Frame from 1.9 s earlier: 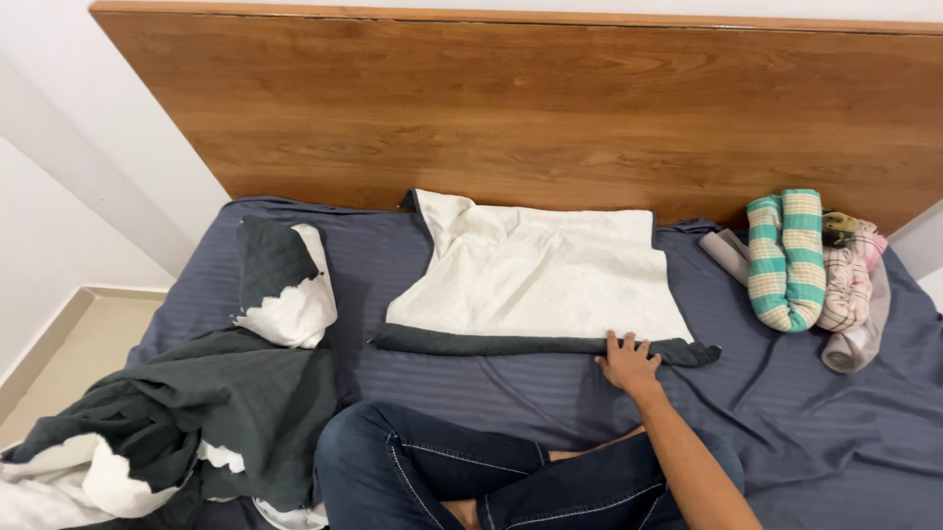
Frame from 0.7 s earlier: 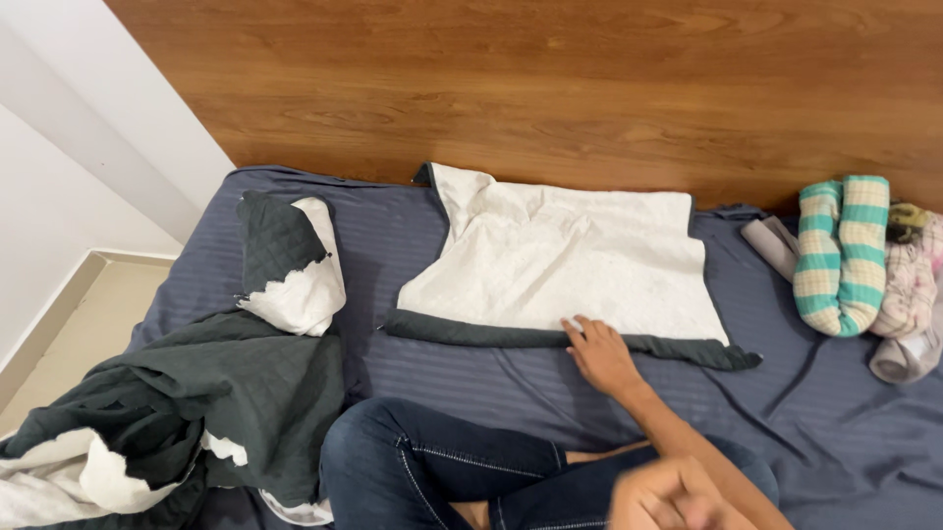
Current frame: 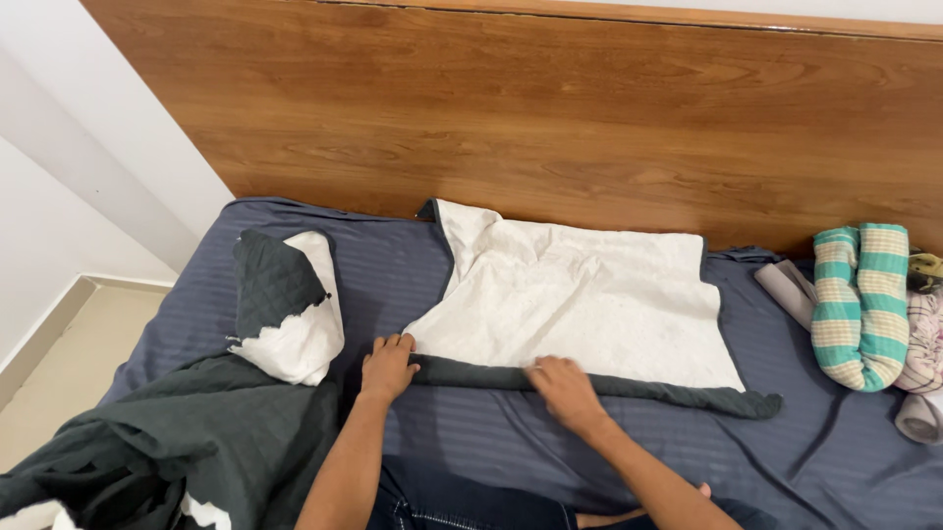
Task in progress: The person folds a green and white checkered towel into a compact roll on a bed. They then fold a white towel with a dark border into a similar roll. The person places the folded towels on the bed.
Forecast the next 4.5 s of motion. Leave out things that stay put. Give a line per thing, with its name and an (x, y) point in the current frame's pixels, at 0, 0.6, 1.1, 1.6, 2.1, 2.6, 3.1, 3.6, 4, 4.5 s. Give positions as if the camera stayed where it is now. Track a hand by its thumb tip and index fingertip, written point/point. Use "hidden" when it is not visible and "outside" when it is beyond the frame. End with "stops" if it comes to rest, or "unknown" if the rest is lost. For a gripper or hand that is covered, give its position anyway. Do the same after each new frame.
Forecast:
white towel with dark green border: (576, 309) (577, 309) (572, 310) (567, 309) (558, 307) (557, 313) (548, 315) (544, 313) (550, 316) (561, 318)
left hand: (415, 368)/(410, 352) (426, 363)/(420, 363) (403, 339)/(392, 339) (386, 330)/(369, 325) (467, 373)/(472, 362) (474, 381)/(481, 368) (497, 379)/(507, 373) (501, 377)/(500, 374) (505, 377)/(503, 374) (505, 374)/(498, 362)
right hand: (542, 384)/(529, 367) (520, 374)/(519, 371) (529, 373)/(513, 362) (530, 373)/(513, 364) (547, 387)/(537, 366) (563, 379)/(561, 374) (625, 396)/(619, 384) (658, 402)/(661, 388) (713, 386)/(708, 389) (552, 385)/(548, 368)

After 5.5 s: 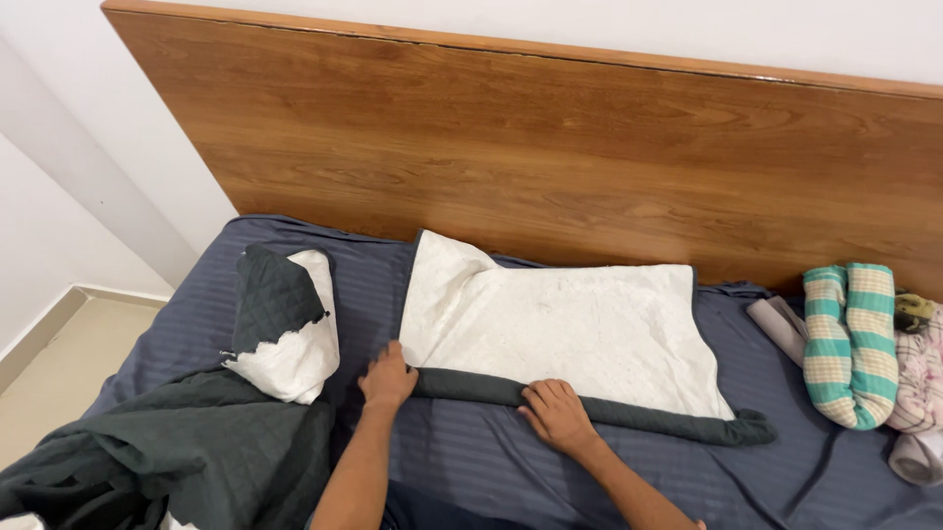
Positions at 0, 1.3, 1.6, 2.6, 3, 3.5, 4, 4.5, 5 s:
left hand: (411, 370)/(401, 350) (433, 367)/(431, 354) (524, 418)/(531, 376) (518, 399)/(511, 372) (518, 398)/(512, 372) (519, 396)/(512, 370) (521, 395)/(514, 368) (497, 397)/(494, 365) (423, 383)/(427, 372)
right hand: (526, 410)/(527, 391) (555, 393)/(551, 382) (555, 392)/(550, 381) (679, 432)/(678, 417) (730, 415)/(717, 406) (666, 406)/(663, 381) (586, 411)/(598, 372) (542, 399)/(539, 374) (543, 395)/(540, 388)

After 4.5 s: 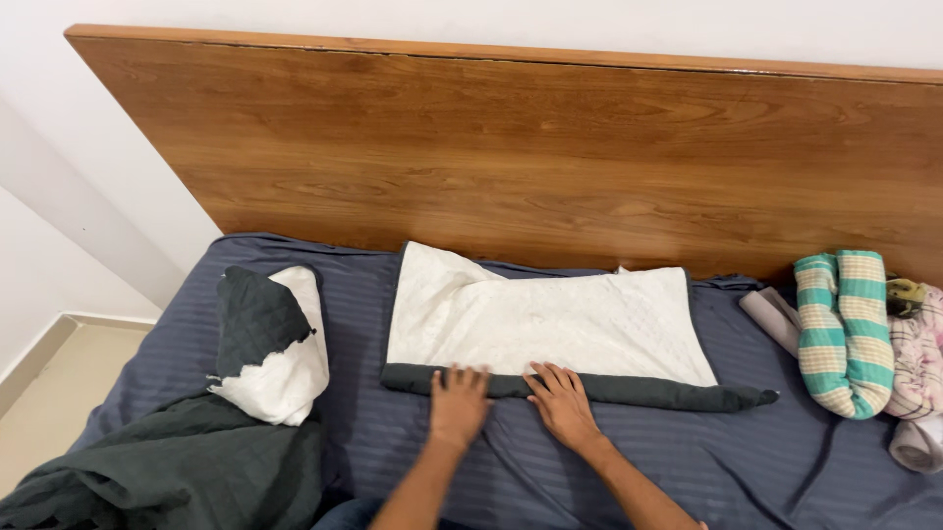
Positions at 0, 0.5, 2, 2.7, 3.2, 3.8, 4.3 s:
left hand: (487, 400)/(482, 368) (411, 392)/(416, 380) (496, 406)/(486, 367) (494, 397)/(481, 375) stops
right hand: (531, 399)/(527, 375) (532, 395)/(529, 388) (556, 389)/(551, 379) (611, 395)/(619, 386) (645, 385)/(656, 385) (674, 367)/(687, 371) (539, 420)/(538, 392)

